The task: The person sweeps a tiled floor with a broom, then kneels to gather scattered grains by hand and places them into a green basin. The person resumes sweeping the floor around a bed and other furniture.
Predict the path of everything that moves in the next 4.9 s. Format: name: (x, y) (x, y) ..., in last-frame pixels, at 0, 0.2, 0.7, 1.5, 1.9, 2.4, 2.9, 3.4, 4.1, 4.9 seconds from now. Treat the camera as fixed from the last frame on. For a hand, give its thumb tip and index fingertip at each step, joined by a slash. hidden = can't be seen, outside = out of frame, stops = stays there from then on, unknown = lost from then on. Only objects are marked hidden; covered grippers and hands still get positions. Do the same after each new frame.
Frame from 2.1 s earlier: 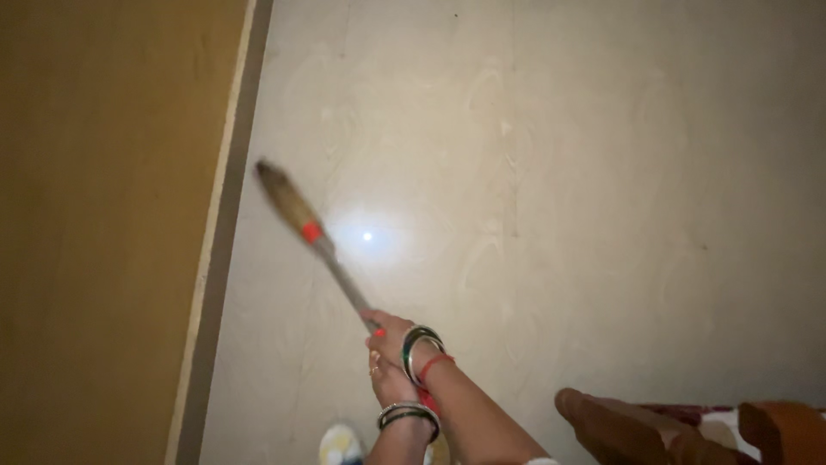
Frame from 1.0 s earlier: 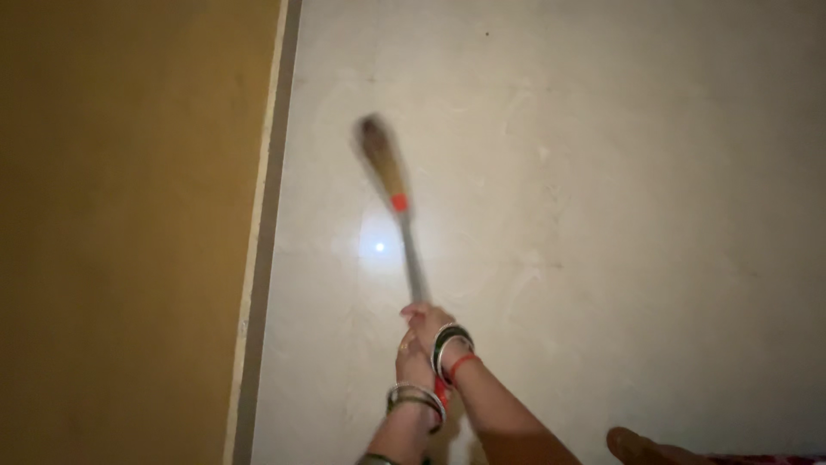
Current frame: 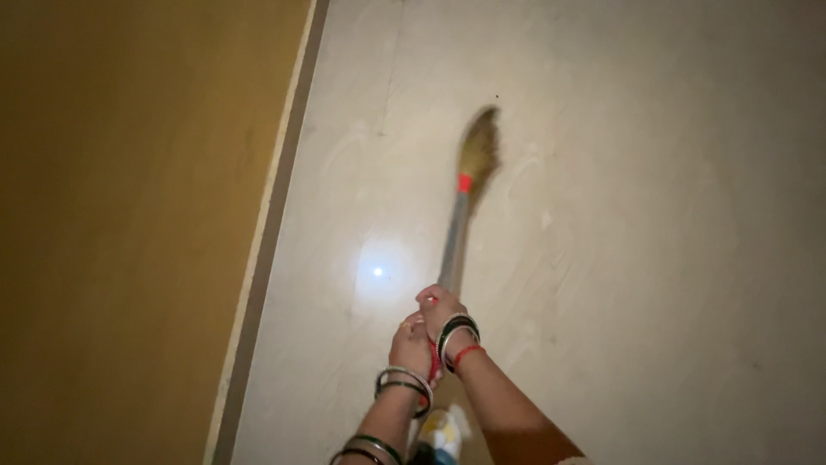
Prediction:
grass broom with steel and red handle: (461, 204) (364, 208) (471, 203) (462, 195) (383, 227) (424, 196) (477, 209) (391, 204) (524, 226) (530, 305)
left hand: (417, 321)/(431, 314) (394, 330)/(407, 316) (418, 310)/(436, 308) (408, 293)/(429, 290) (401, 319)/(418, 311) (400, 310)/(417, 306) (419, 285)/(435, 289) (406, 280)/(422, 283) (442, 302)/(442, 309) (434, 304)/(414, 327)
right hand: (425, 300)/(417, 301) (392, 316)/(386, 319) (428, 293)/(425, 289) (421, 284)/(412, 276) (399, 308)/(390, 308) (405, 296)/(396, 297) (425, 272)/(417, 273) (405, 275)/(392, 279) (438, 304)/(437, 295) (441, 301)/(433, 303)

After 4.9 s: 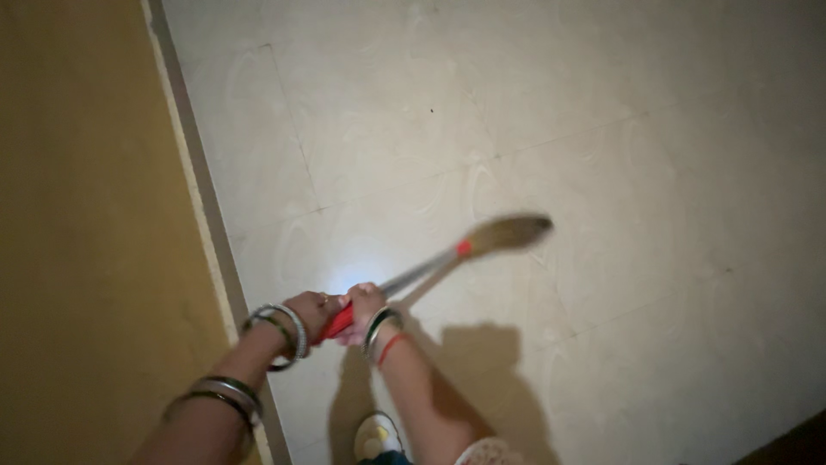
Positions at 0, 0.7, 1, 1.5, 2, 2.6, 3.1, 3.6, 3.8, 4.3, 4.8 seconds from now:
grass broom with steel and red handle: (448, 256) (473, 386) (475, 276) (548, 323) (538, 298) (589, 378) (584, 310) (587, 273) (611, 400) (597, 405) (653, 373)
left hand: (346, 294)/(335, 327) (384, 353)/(367, 357) (388, 312)/(385, 332) (429, 343)/(418, 353) (461, 344)/(454, 351) (473, 374)/(469, 384) (499, 345)/(486, 358) (478, 366)/(472, 365) (478, 407)/(467, 386) (462, 417)/(453, 396) (495, 363)/(481, 358)
right hand: (355, 287)/(348, 292) (403, 345)/(403, 344) (400, 301)/(395, 302) (443, 331)/(445, 328) (459, 324)/(456, 328) (474, 363)/(472, 370) (492, 330)/(497, 336) (470, 334)/(491, 336) (478, 371)/(476, 378) (472, 383)/(468, 389) (514, 330)/(507, 334)

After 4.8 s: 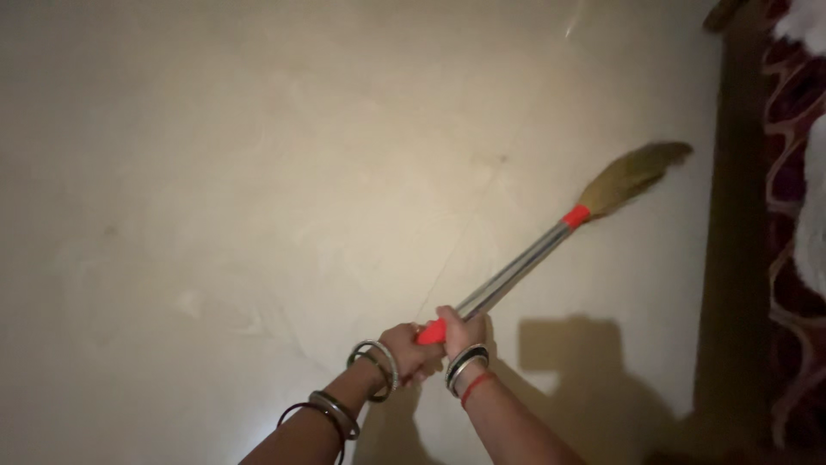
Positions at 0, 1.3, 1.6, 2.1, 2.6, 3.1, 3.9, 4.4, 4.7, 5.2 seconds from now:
grass broom with steel and red handle: (561, 231) (240, 136) (507, 200) (612, 261) (445, 84) (584, 7) (727, 193) (730, 325) (778, 249) (706, 161)
left hand: (446, 353)/(436, 358) (295, 301)/(303, 296) (414, 310)/(414, 312) (458, 320)/(467, 303) (442, 222)/(423, 218) (539, 199)/(513, 185) (515, 233)/(513, 212) (501, 242)/(496, 218) (593, 234)/(584, 223) (586, 257)/(558, 221)
right hand: (441, 305)/(443, 313) (279, 276)/(291, 253) (420, 269)/(428, 277) (487, 274)/(475, 291) (453, 224)/(442, 222) (565, 204)/(543, 213) (542, 207)/(525, 216) (522, 210)/(517, 219) (611, 221)/(609, 235) (568, 234)/(583, 236)

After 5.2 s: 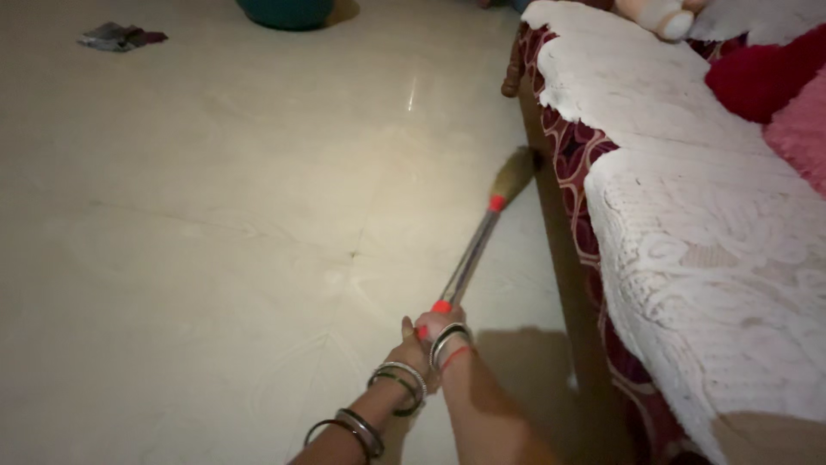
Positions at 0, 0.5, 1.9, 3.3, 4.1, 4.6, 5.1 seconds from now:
grass broom with steel and red handle: (490, 218) (401, 212) (559, 252) (484, 208) (419, 182) (409, 230) (314, 174)
left hand: (435, 353)/(401, 323) (392, 364)/(386, 344) (372, 284)/(378, 270) (401, 352)/(397, 339) (346, 370)/(346, 346) (265, 367)/(254, 361) (257, 366)/(254, 344)
right hand: (421, 322)/(436, 314) (420, 330)/(424, 321) (424, 269)/(430, 279) (415, 303)/(417, 304) (430, 302)/(438, 297) (408, 355)/(417, 346) (351, 328)/(365, 300)

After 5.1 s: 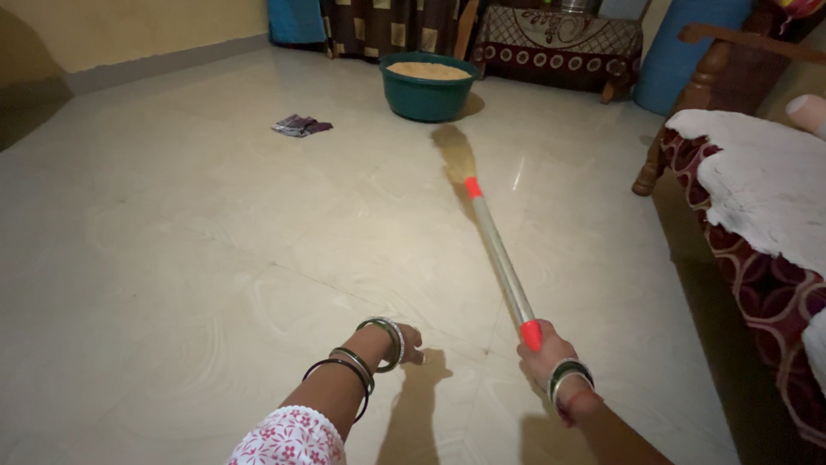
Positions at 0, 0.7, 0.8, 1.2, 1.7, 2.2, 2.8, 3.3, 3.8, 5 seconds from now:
grass broom with steel and red handle: (480, 207) (423, 234) (419, 231) (401, 220) (371, 192) (343, 221) (419, 156) stops
left hand: (426, 363)/(416, 344) (415, 348)/(408, 325) (419, 349)/(414, 325) (450, 326)/(423, 307) (380, 292)/(367, 291) (318, 332)/(303, 326) (386, 180)/(380, 181) (427, 170)/(418, 176) (419, 177)/(419, 181) (423, 182)/(418, 191)
right hand: (520, 348)/(530, 326) (485, 348)/(498, 341) (479, 342)/(496, 337) (446, 334)/(451, 344) (421, 284)/(423, 282) (386, 301)/(391, 292) (421, 187)/(427, 182) (466, 152)/(468, 148) (446, 154)/(449, 153) (466, 163)/(458, 164)

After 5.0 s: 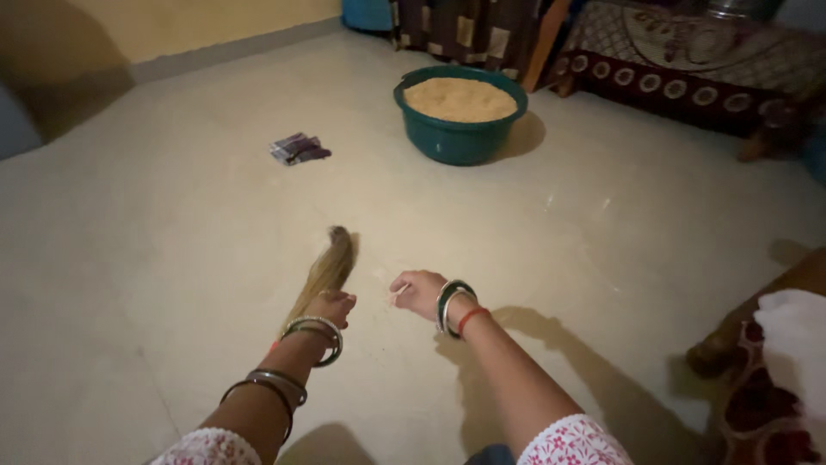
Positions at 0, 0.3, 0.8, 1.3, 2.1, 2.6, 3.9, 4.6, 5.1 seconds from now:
left hand: (355, 295)/(355, 301) (355, 296)/(353, 302) (339, 294)/(336, 292) (316, 293)/(314, 296) (358, 275)/(356, 282) (332, 280)/(331, 290) (320, 294)/(320, 309) (318, 296)/(317, 303) (336, 291)/(330, 303)
right hand: (393, 302)/(394, 291) (400, 305)/(401, 296) (367, 297)/(367, 290) (358, 274)/(352, 273) (392, 276)/(380, 285) (391, 272)/(377, 286) (380, 260)/(367, 269) (371, 257)/(359, 264) (352, 235)/(342, 245)

